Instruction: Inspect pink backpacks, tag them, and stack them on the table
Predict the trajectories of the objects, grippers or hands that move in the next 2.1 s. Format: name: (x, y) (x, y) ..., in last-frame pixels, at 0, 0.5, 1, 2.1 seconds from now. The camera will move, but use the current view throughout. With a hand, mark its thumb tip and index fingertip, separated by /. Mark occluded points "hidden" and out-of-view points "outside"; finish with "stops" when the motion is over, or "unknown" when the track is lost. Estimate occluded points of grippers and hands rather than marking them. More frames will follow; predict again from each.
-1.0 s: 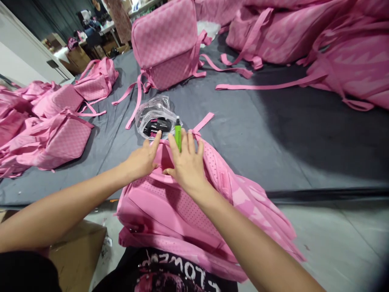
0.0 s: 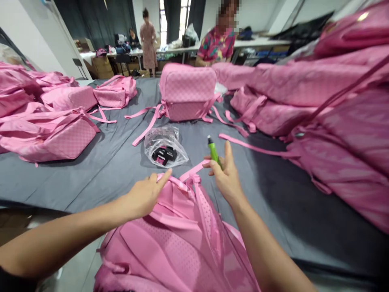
pink patterned backpack: (173, 243) (170, 207) (160, 214) (170, 263)
green marker pen: (213, 151) (169, 158) (191, 143) (169, 208)
left hand: (152, 197)/(170, 171) (161, 198)/(171, 167) (165, 190)/(170, 165) (145, 211)/(145, 186)
right hand: (212, 160)/(214, 148) (172, 158)/(167, 150) (184, 150)/(179, 149) (169, 213)/(173, 219)

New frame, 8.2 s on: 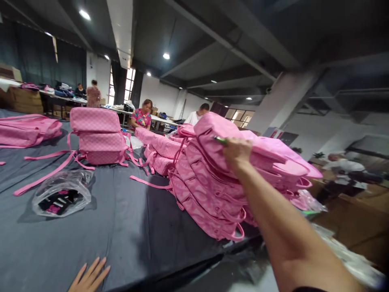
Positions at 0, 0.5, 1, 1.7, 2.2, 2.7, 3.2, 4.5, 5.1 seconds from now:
pink patterned backpack: (240, 148) (197, 204) (130, 291) (121, 285) (124, 271) (126, 265) (118, 260) (120, 251) (122, 253)
green marker pen: (221, 141) (210, 193) (190, 288) (155, 270) (156, 270) (161, 242) (177, 263) (166, 252) (168, 252)

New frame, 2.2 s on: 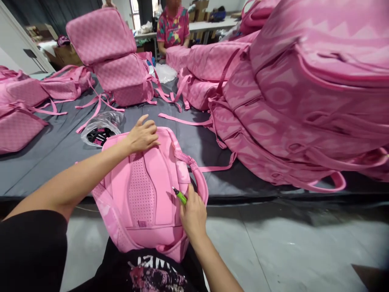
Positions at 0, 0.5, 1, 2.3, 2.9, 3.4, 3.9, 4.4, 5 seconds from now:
pink patterned backpack: (148, 191) (145, 188) (142, 183) (142, 177) (144, 179) (142, 186) (158, 228) (165, 220) (169, 210)
green marker pen: (181, 196) (181, 177) (196, 199) (186, 186) (189, 187) (189, 192) (181, 199) (171, 216) (185, 198)
left hand: (162, 146)/(154, 143) (167, 178)/(165, 170) (166, 181)/(163, 175) (166, 176)/(165, 178) (166, 175)/(165, 176) (158, 174)/(159, 167) (155, 184)/(153, 183) (152, 162)/(165, 139) (164, 165)/(181, 144)
right hand: (183, 199)/(187, 184) (184, 182)/(185, 167) (181, 191)/(184, 186) (171, 177)/(172, 182) (172, 177)/(172, 181) (172, 185)/(173, 182) (161, 193)/(155, 176) (158, 201)/(150, 192) (171, 194)/(167, 179)

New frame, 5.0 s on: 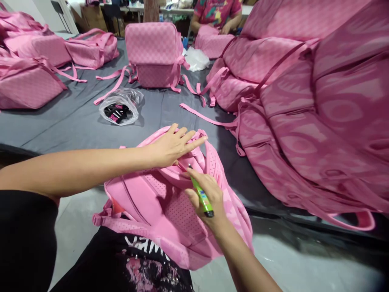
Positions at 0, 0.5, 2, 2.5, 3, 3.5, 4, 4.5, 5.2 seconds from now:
pink patterned backpack: (179, 201) (174, 201) (175, 196) (177, 199) (187, 203) (191, 204) (183, 202) (185, 200) (183, 197)
green marker pen: (201, 195) (196, 155) (195, 171) (192, 170) (188, 170) (192, 170) (178, 120) (183, 126) (181, 124)
left hand: (181, 156)/(207, 138) (181, 153)/(198, 131) (181, 149)/(192, 134) (175, 154)/(195, 134) (167, 149)/(195, 135) (165, 148)/(196, 133) (163, 151)/(172, 128) (163, 147)/(171, 130) (162, 148)/(170, 132)
right hand: (186, 187)/(186, 171) (191, 161)/(196, 144) (187, 167)/(182, 164) (187, 167)/(182, 163) (183, 167)/(178, 160) (187, 171)/(186, 159) (167, 148)/(170, 122) (172, 146)/(174, 125) (169, 147)/(173, 125)

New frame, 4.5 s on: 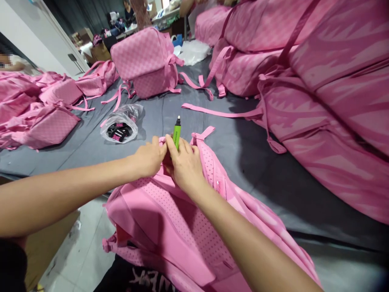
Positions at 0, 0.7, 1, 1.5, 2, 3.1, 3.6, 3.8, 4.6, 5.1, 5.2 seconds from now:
pink patterned backpack: (201, 227) (198, 222) (196, 221) (195, 216) (193, 216) (176, 189) (176, 189) (176, 189) (181, 219) (185, 220) (186, 219)
green marker pen: (177, 134) (175, 133) (181, 135) (187, 176) (181, 177) (179, 169) (185, 169) (189, 169) (199, 168) (179, 163) (176, 162)
black and pink tag: hidden hidden hidden hidden hidden hidden hidden (114, 130) (178, 161) hidden hidden
left hand: (159, 163)/(166, 141) (159, 164)/(167, 143) (158, 163)/(172, 137) (158, 162)/(175, 134) (159, 162)/(174, 134) (129, 140)/(135, 136) (120, 136)/(121, 135) (116, 121)/(117, 123) (145, 170)/(138, 145) (148, 178)/(147, 155) (148, 178)/(146, 155)
right hand: (169, 160)/(166, 136) (167, 161)/(166, 135) (176, 155)/(172, 132) (175, 175)/(168, 170) (167, 172)/(162, 169) (164, 163)/(167, 167) unknown

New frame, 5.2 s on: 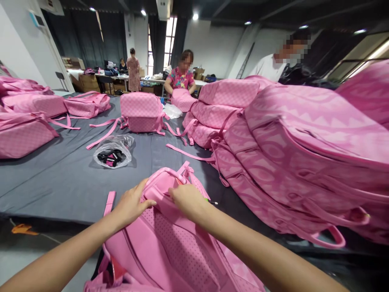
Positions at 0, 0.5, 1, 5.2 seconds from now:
pink patterned backpack: (173, 243) (169, 242) (173, 233) (144, 83)
pink patterned backpack: (322, 130) (322, 130) (322, 130) (158, 227)
green marker pen: (177, 186) (165, 182) (168, 186) hidden
left hand: (152, 199)/(150, 179) (151, 199)/(150, 180) (151, 201)/(151, 180) (150, 228)/(160, 216)
right hand: (173, 194)/(171, 197) (162, 186)/(160, 192) (162, 190)/(155, 191) unknown

